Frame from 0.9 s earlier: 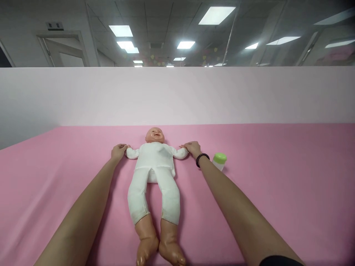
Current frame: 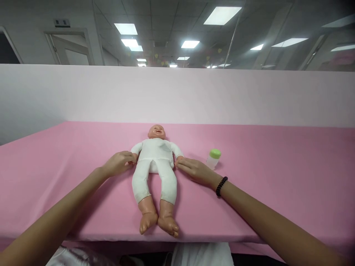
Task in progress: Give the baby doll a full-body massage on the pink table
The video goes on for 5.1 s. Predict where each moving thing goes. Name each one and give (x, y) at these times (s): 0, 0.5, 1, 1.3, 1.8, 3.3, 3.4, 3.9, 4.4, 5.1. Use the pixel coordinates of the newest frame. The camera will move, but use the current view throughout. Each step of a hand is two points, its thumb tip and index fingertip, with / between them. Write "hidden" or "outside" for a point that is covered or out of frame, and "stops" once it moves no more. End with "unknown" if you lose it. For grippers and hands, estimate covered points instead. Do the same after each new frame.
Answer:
left hand: (133, 163)/(135, 167) (125, 136)/(125, 137) (128, 140)/(132, 144) (129, 136)/(125, 133) (137, 163)/(137, 160) (133, 138)/(133, 137) (132, 138)/(130, 134) (132, 138)/(130, 134) (135, 162)/(138, 158) (120, 142)/(116, 140)
right hand: (183, 169)/(174, 168) (188, 141)/(186, 140) (183, 144)/(180, 146) (181, 138)/(183, 136) (184, 166)/(177, 166) (180, 138)/(177, 143) (180, 138)/(179, 140) (184, 138)/(183, 135) (184, 164)/(177, 163) (195, 140)/(195, 139)

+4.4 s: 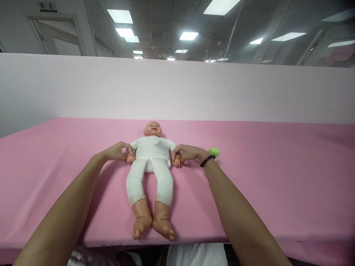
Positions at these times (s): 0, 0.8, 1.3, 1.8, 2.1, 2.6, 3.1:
left hand: (130, 161)/(133, 157) (114, 140)/(110, 138) unknown
right hand: (181, 163)/(173, 162) (192, 137)/(192, 137) (191, 142)/(194, 143) (189, 143)/(194, 141) (188, 140)/(200, 140) (162, 143)/(157, 139) (191, 140)/(191, 137)

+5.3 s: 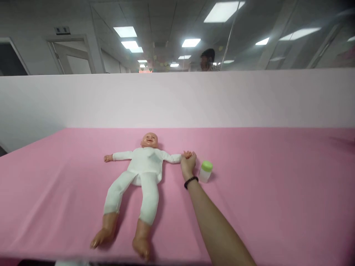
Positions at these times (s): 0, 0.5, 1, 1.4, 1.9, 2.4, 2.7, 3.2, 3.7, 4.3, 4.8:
right hand: (184, 156)/(190, 150) (182, 154)/(185, 153) (182, 151)/(188, 148) (173, 146)/(180, 142) (168, 150)/(170, 144) (181, 145)/(184, 142) (154, 159)/(152, 153) (186, 153)/(186, 151) (153, 160)/(150, 152) (187, 150)/(190, 147) (152, 160)/(148, 153)

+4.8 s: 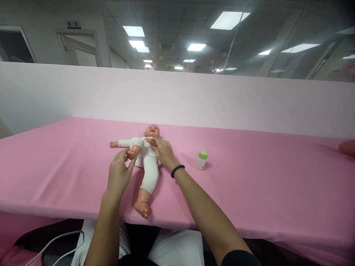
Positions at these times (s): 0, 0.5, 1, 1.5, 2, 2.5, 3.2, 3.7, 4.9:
left hand: (135, 157)/(133, 152) (102, 184)/(99, 180) (129, 161)/(128, 156) (97, 183)/(96, 175) (130, 164)/(132, 156) (98, 184)/(97, 179) (115, 166)/(111, 158) (111, 169)/(109, 162) (120, 187)/(111, 182)
right hand: (155, 146)/(151, 139) (185, 141)/(188, 138) (157, 145)/(154, 138) (191, 139)/(189, 139) (154, 146)/(151, 139) unknown

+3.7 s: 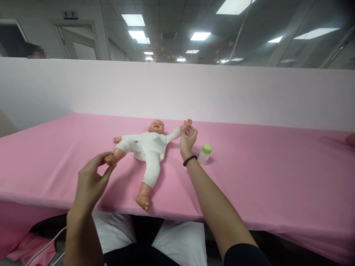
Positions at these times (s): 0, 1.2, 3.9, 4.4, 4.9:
left hand: (115, 164)/(113, 157) (124, 181)/(116, 176) unknown
right hand: (182, 129)/(187, 127) (182, 142)/(194, 138) (160, 150)/(159, 139) (159, 149)/(158, 138) (156, 155)/(160, 141)

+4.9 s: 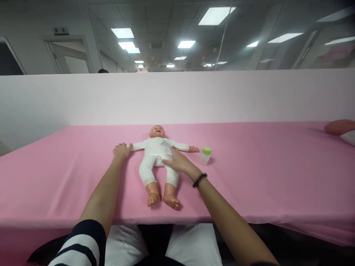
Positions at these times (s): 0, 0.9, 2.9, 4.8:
left hand: (132, 143)/(128, 146) (125, 139)/(120, 137) unknown
right hand: (160, 161)/(161, 147) (182, 185)/(189, 176) (184, 189)/(177, 179) (172, 189)/(169, 185)

